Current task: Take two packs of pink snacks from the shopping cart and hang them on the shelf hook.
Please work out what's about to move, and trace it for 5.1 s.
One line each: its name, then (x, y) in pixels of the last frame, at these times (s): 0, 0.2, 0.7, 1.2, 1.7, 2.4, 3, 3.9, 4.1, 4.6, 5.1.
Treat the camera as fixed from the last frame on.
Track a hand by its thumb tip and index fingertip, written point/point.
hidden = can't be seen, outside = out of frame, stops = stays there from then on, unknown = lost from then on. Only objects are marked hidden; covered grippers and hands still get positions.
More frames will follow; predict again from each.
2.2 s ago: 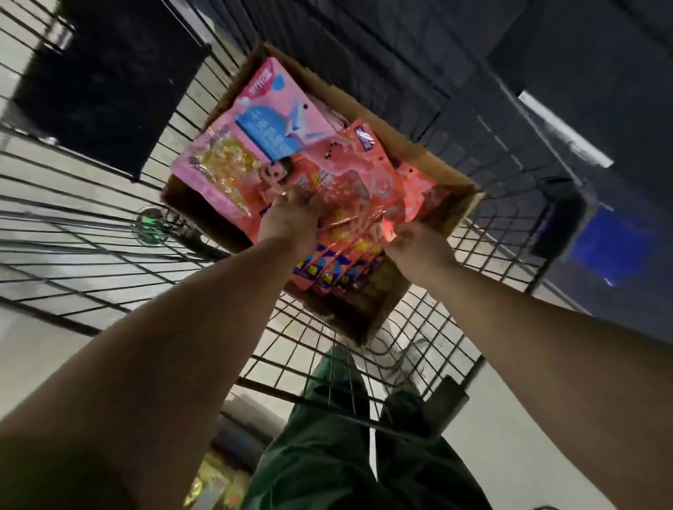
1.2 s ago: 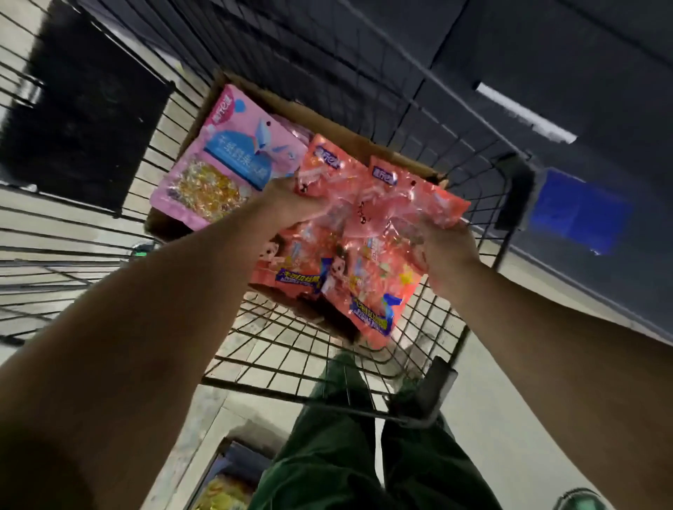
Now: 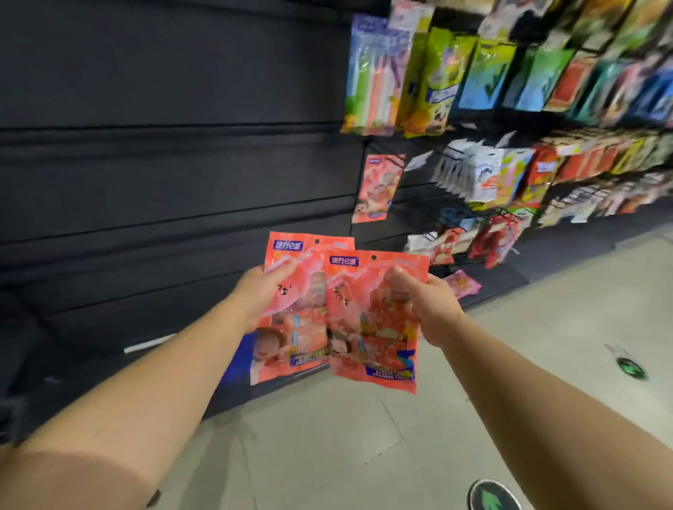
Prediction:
coral-pink candy pack: (373, 319) (423, 303) (418, 223) (415, 199) (431, 186) (427, 187) (414, 160) (414, 160) (414, 160) (414, 160) hidden
coral-pink candy pack: (298, 307) (343, 290) (354, 225) (357, 211) (378, 210) (383, 215) (414, 198) (422, 194) (420, 195) (413, 189) (403, 186)
left hand: (297, 263)/(300, 268) (342, 252)/(340, 259) (349, 201)/(350, 210) (348, 189)/(345, 204) (360, 193)/(361, 203) (364, 198)/(362, 207) (397, 183)/(394, 191) (401, 178)/(395, 189) (400, 178)/(393, 190) (393, 181)/(382, 189) (346, 223)/(321, 219)
right hand: (389, 269)/(385, 279) (426, 267)/(424, 277) (426, 209)/(424, 217) (420, 186)/(420, 192) (420, 177)/(419, 184) (410, 170)/(407, 183) (413, 187)/(409, 185) (415, 169)/(417, 172) (414, 171)/(416, 173) (412, 170)/(416, 172) (355, 221)/(346, 211)

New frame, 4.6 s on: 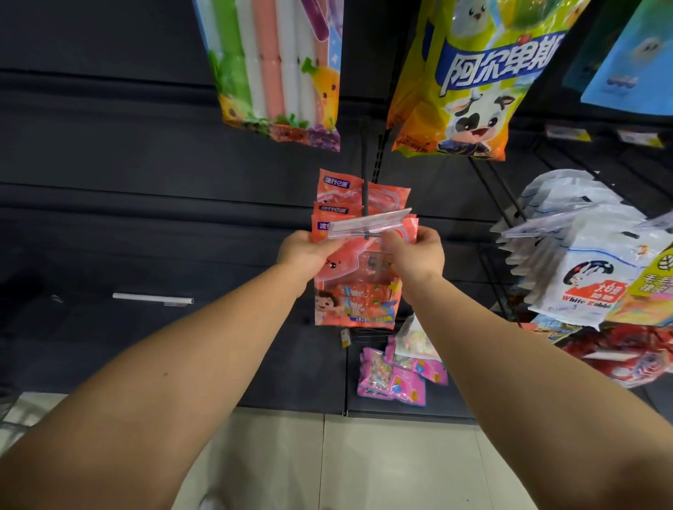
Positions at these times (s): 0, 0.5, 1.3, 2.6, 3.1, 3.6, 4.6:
coral-pink candy pack: (361, 271) (364, 246) stops
left hand: (345, 236)/(331, 242) (197, 298)/(175, 272) outside outside outside outside outside
right hand: (387, 226)/(401, 230) (209, 300)/(225, 270) outside outside outside outside outside

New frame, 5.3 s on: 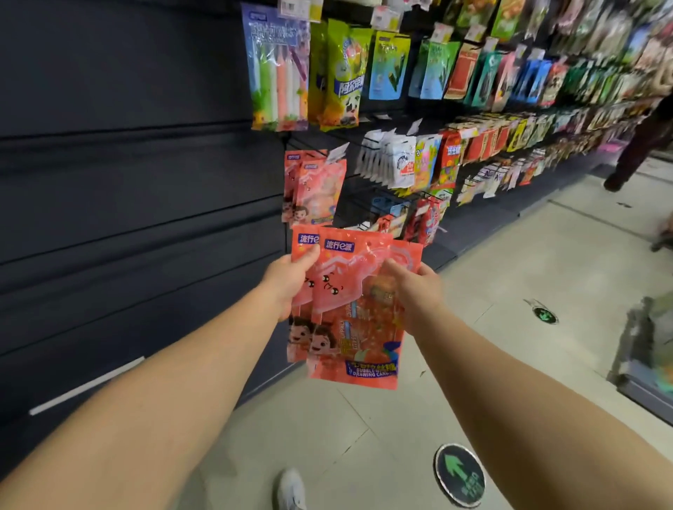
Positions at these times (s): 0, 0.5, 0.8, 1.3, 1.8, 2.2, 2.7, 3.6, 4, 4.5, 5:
coral-pink candy pack: (360, 310) (347, 230) (337, 216) (340, 199) (339, 192) (339, 193) (328, 166) hidden hidden hidden hidden
coral-pink candy pack: (305, 294) (300, 219) (291, 214) (299, 213) (301, 223) (319, 219) (338, 199) (336, 193) (332, 182) hidden hidden
left hand: (321, 244)/(324, 255) (302, 184)/(302, 198) (288, 183)/(287, 197) (285, 184)/(279, 205) (283, 196)/(281, 215) (303, 196)/(301, 210) (324, 175)/(319, 189) (316, 176)/(312, 191) (303, 196)/(284, 208) (136, 372)/(72, 384) outside
right hand: (382, 259)/(384, 261) (359, 196)/(356, 203) (344, 186)/(342, 192) (339, 172)/(337, 181) (337, 165)/(337, 173) (337, 163)/(340, 171) (338, 172)/(339, 172) (332, 164)/(336, 163) (324, 200)/(331, 200) (148, 356)/(112, 335) outside

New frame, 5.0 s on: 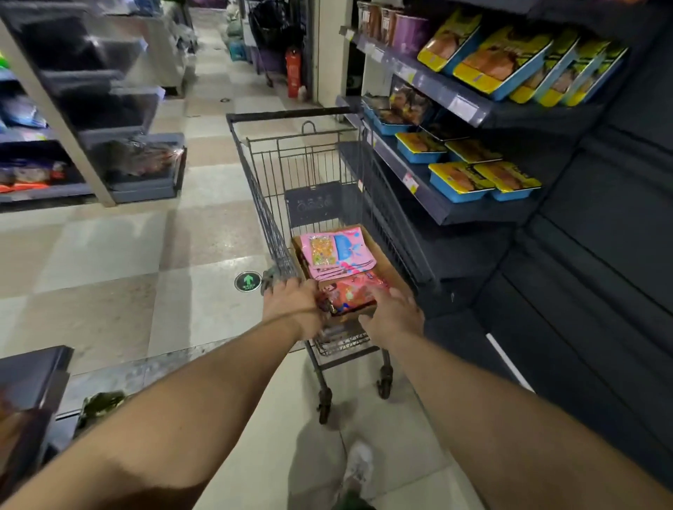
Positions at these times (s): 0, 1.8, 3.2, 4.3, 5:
coral-pink candy pack: hidden (377, 288) (427, 259) hidden hidden
coral-pink candy pack: (350, 290) (351, 283) (396, 232) outside outside
left hand: (332, 313)/(314, 284) (347, 278)/(348, 276) (422, 230)/(424, 233) outside outside
right hand: (360, 315)/(370, 285) (366, 289)/(369, 292) (449, 254)/(438, 256) unknown

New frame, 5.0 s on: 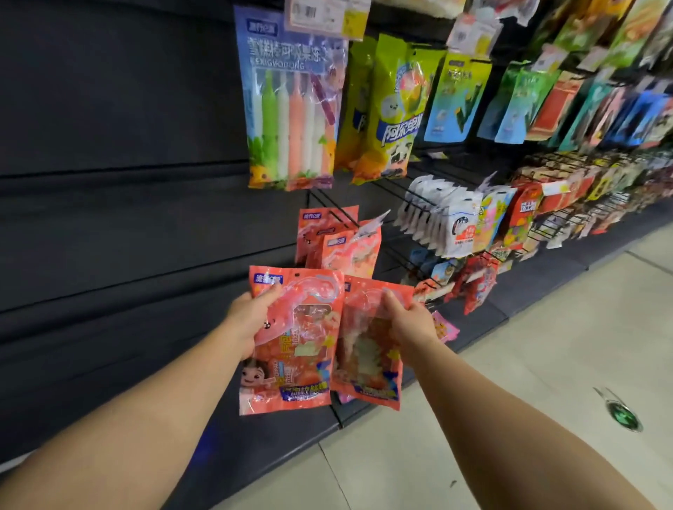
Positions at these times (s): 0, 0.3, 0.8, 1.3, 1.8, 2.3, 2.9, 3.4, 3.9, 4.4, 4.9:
coral-pink candy pack: (370, 340) (372, 303) (380, 278) (376, 277) (363, 249) hidden hidden hidden hidden hidden hidden
coral-pink candy pack: (291, 340) (314, 316) (356, 313) (359, 313) (373, 295) (386, 264) (384, 268) (376, 260) (331, 321) stops
left hand: (286, 284)/(283, 295) (293, 275)/(288, 286) (314, 280)/(307, 294) (315, 285)/(308, 295) (334, 272)/(329, 279) (350, 243)/(339, 254) (347, 240)/(333, 254) (324, 282)/(284, 284) outside unknown
right hand: (385, 289)/(388, 305) (377, 261)/(374, 274) (379, 240)/(376, 251) (373, 235)/(371, 245) (376, 241)/(372, 252) (371, 238)/(377, 240) (370, 234)/(377, 238) (352, 274)/(359, 274) outside unknown

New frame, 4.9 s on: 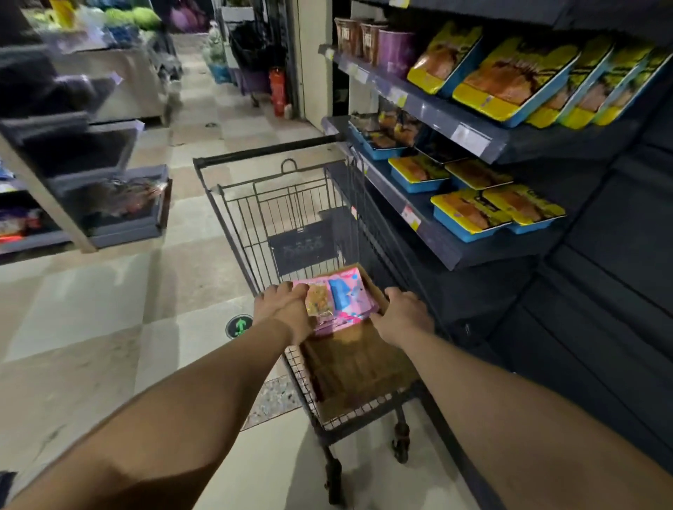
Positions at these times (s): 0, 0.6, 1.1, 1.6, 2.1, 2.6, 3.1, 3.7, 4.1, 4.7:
pink and blue candy pouch: (336, 300) (336, 300) (336, 300) (340, 313) (337, 317) (356, 309) outside hidden hidden hidden
pink and blue candy pouch: hidden hidden hidden (333, 284) (334, 292) (347, 278) (508, 405) hidden hidden hidden
left hand: (318, 317)/(305, 289) (331, 283)/(326, 265) (323, 292)/(325, 276) (329, 290)/(327, 286) (339, 298)/(336, 297) (359, 283)/(363, 283) (550, 399)/(536, 433) unknown
right hand: (372, 309)/(386, 290) (373, 285)/(390, 282) (344, 300)/(358, 310) (344, 309)/(347, 314) (344, 311)/(348, 318) (376, 302)/(380, 313) outside unknown

